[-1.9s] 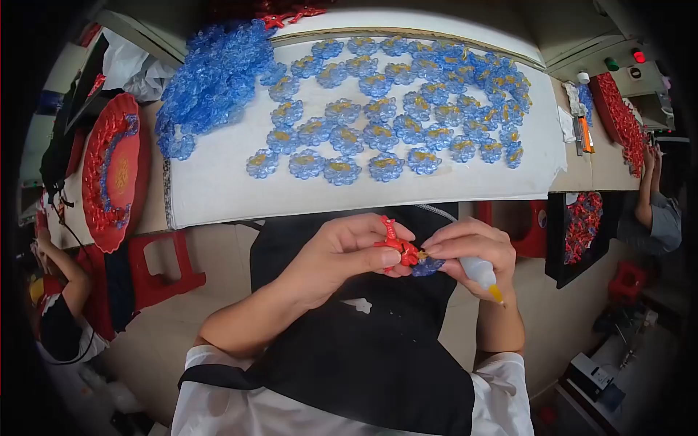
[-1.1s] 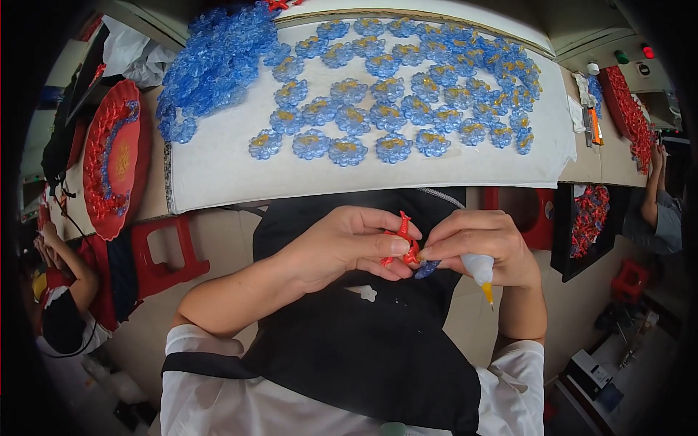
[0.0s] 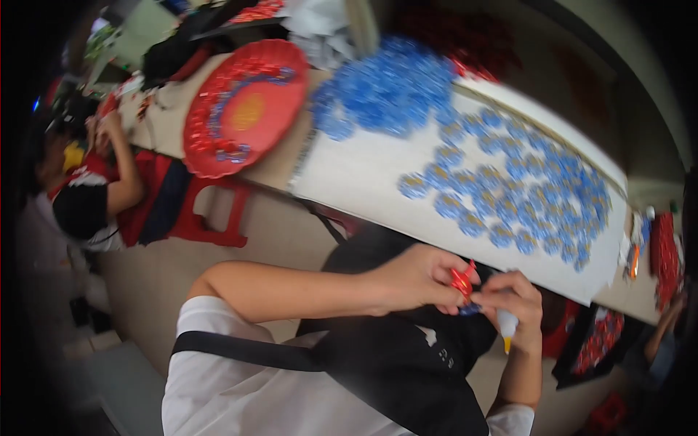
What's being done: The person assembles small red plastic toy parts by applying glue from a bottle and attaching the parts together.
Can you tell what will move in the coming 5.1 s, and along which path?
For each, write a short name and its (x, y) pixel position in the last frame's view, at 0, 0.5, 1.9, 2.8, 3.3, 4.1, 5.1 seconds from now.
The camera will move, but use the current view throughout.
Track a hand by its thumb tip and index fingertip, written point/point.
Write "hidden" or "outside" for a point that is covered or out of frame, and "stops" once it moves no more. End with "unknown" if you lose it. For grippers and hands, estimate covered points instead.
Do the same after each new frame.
white glue bottle with yellow nozzle: (507, 325) (528, 316) (552, 355) (553, 348) (537, 363) (532, 361) (617, 269)
red plastic toy figure: (462, 281) (362, 163) hidden hidden hidden hidden hidden
blue flower-shaped plastic base: (469, 307) (400, 189) hidden hidden hidden hidden hidden
red plastic toy figure: hidden hidden hidden (497, 286) (500, 290) (499, 292) (492, 272)
left hand: (463, 299)/(472, 284) (359, 185)/(369, 160) (517, 53)/(510, 43) (493, 298)/(502, 281) (495, 303)/(510, 284) (498, 303)/(507, 285) (488, 271)/(497, 265)
right hand: (478, 309)/(475, 296) (502, 292)/(523, 269) (537, 334)/(555, 323) (542, 358)/(565, 337) (507, 377)/(549, 363) (505, 369)/(542, 359) (605, 262)/(616, 252)

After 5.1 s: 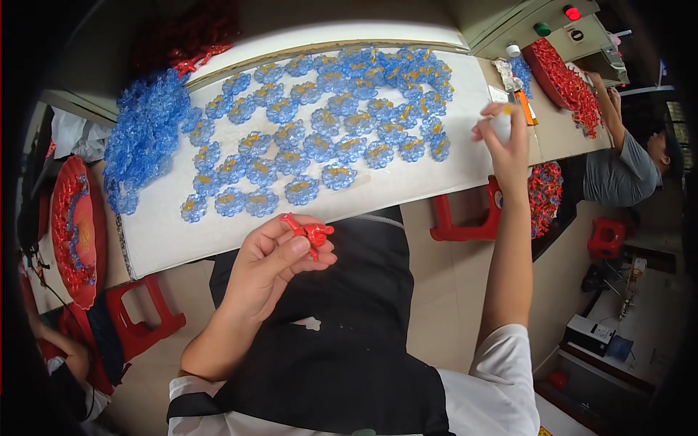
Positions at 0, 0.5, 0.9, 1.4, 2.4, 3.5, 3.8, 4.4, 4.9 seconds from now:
white glue bottle with yellow nozzle: (502, 125) (492, 119) (482, 191) (467, 252) (430, 285) (421, 283) (420, 280) (420, 260) (422, 250)
red plastic toy figure: (311, 234) (318, 240) (337, 245) (351, 259) (352, 266) (357, 255) (356, 254) (135, 217) (70, 241)
blue flower-shaped plastic base: hidden (472, 106) (462, 165) (432, 241) (383, 281) (381, 278) (379, 276) (153, 204) (79, 233)
left hand: (299, 239)/(317, 222) (310, 244)/(324, 228) (328, 249)/(345, 236) (339, 260)/(357, 245) (354, 275)/(367, 257) (368, 275)/(378, 256) (367, 273)/(376, 257) (145, 237)/(148, 207) (76, 248)/(73, 236)
right hand: (480, 126)/(488, 109) (478, 119)/(479, 103) (468, 186)/(469, 165) (428, 249)/(440, 227) (389, 278)/(382, 265) (394, 274)/(380, 263) (392, 273)/(379, 262) (383, 242)/(375, 226) (390, 243)/(382, 220)

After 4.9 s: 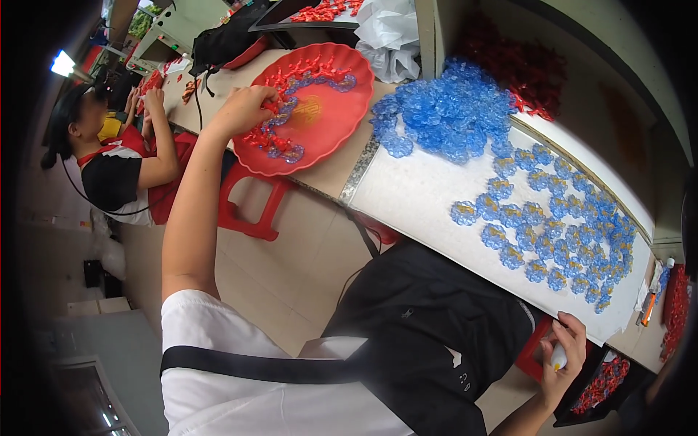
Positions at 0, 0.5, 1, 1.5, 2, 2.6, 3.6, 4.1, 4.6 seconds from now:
white glue bottle with yellow nozzle: (558, 358) (550, 370) (549, 375) (554, 367) (557, 373) (555, 374) (555, 380) (560, 366) (551, 384)
red plastic toy figure: hidden hidden hidden hidden hidden hidden (616, 144) (528, 304) (527, 317)
left hand: (271, 115)/(276, 104) (511, 106)/(524, 95) (569, 100)/(569, 88) (529, 49)/(516, 36) (562, 63)/(562, 49) (574, 76)/(565, 56) (608, 154)/(609, 146) (524, 306)/(533, 295) (519, 322)/(530, 309)
right hand: (544, 340)/(555, 323) (534, 350)/(548, 335) (534, 358)/(548, 346) (541, 349)/(554, 337) (541, 357)/(555, 344) (540, 359)/(554, 348) (542, 365)/(573, 348) (546, 368)/(572, 349) (526, 394)/(560, 384)

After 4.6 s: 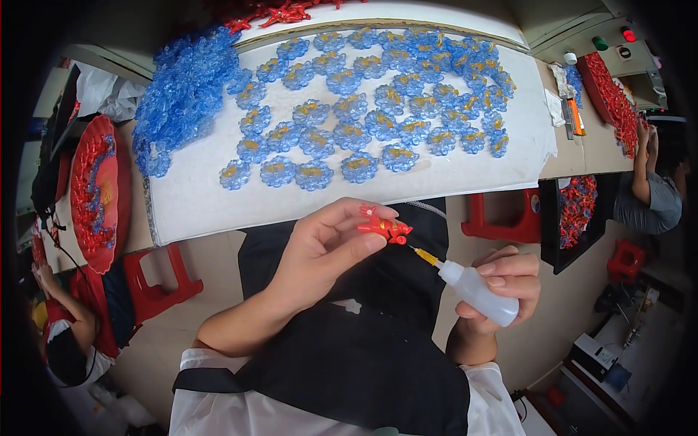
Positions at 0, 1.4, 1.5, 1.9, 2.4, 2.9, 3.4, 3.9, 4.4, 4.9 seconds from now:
white glue bottle with yellow nozzle: (477, 291) (490, 288) (517, 263) (514, 169) (516, 221) (476, 273) (466, 271) (462, 286) (455, 281) (446, 289)
red plastic toy figure: (385, 228) (391, 227) (382, 227) (364, 230) (375, 234) (386, 256) (389, 258) (388, 267) (387, 258) (383, 256)
blue flower-shaped plastic base: (498, 145) (498, 145) (498, 145) (499, 146) (502, 192) (426, 277) (416, 277) (411, 289) (406, 284) (398, 283)
left hand: (377, 241)/(384, 216) (376, 229)/(392, 216) (368, 227)/(384, 214) (350, 229)/(364, 215) (359, 234)/(375, 219) (373, 254)/(393, 242) (383, 260)/(398, 248) (383, 267)/(397, 256) (392, 272)/(402, 256) (391, 278)/(399, 251)
right hand: (445, 320)/(492, 283) (447, 304)/(496, 286) (488, 267)/(532, 259) (506, 169)/(509, 145) (507, 205)/(506, 190) (432, 274)/(434, 261) (422, 280)/(422, 259) (427, 288)/(415, 273) (423, 280)/(411, 268) (418, 277)/(405, 268)

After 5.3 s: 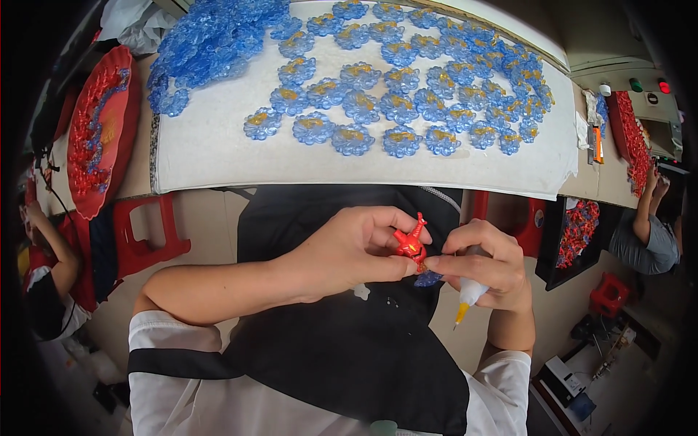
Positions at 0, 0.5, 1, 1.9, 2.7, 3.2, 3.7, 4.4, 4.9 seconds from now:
white glue bottle with yellow nozzle: (471, 291) (464, 280) (518, 235) (510, 271) (551, 273) (515, 299) (505, 299) (507, 294) (561, 181)
red plastic toy figure: (411, 243) (333, 194) (95, 114) hidden hidden hidden hidden hidden hidden
blue flower-shaped plastic base: (428, 278) (361, 227) (113, 114) hidden hidden hidden hidden hidden hidden
red plastic toy figure: hidden hidden hidden outside (437, 199) (445, 212) (442, 216) (445, 219) (400, 207)
left hand: (416, 269)/(427, 244) (342, 228)/(355, 194) (95, 124)/(94, 106) outside (427, 215)/(437, 187) (434, 221)/(445, 199) (431, 229)/(444, 203) (434, 221)/(445, 204) (385, 204)/(398, 188)
right hand: (441, 274)/(436, 262) (418, 244)/(420, 237) (485, 209)/(499, 192) (472, 257)/(496, 236) (542, 285)/(558, 258) (475, 324)/(526, 294) (462, 315)/(513, 292) (471, 308)/(516, 287) (543, 172)/(556, 155)

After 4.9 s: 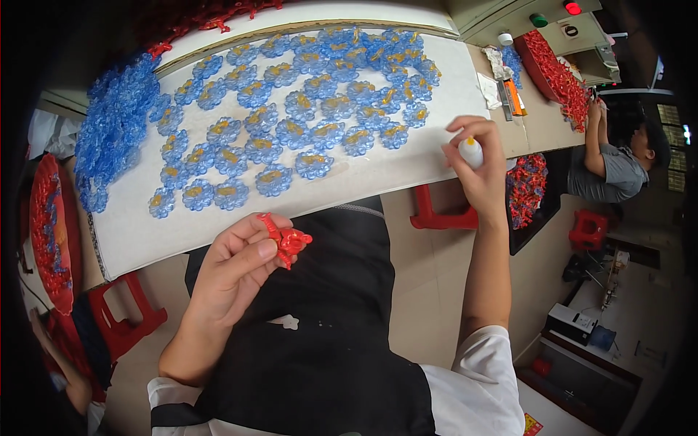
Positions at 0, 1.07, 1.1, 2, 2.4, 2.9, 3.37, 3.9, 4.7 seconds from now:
white glue bottle with yellow nozzle: (471, 152) (428, 271) (425, 272) (415, 286) (414, 293) (408, 287) (406, 278) (365, 281) (389, 257)
red plastic toy figure: (287, 241) (334, 261) (335, 261) (338, 264) (340, 267) (342, 253) (340, 241) (209, 235) (46, 240)
blue flower-shaped plastic base: (414, 114) (373, 272) (371, 274) (363, 282) (360, 289) (358, 281) (354, 271) (220, 264) hidden
left hand: (268, 244)/(284, 222) (325, 265)/(342, 246) (327, 266)/(343, 247) (334, 268)/(348, 254) (339, 272)/(352, 259) (346, 271)/(357, 251) (345, 265)/(356, 245) (225, 261)/(228, 228) (49, 249)/(44, 234)
right hand: (449, 149)/(457, 126) (384, 272)/(382, 254) (382, 272)/(378, 256) (380, 281)/(368, 264) (381, 285)/(368, 271) (376, 282)/(364, 266) (374, 266)/(362, 256) (325, 244)/(313, 241) (355, 236)/(349, 223)

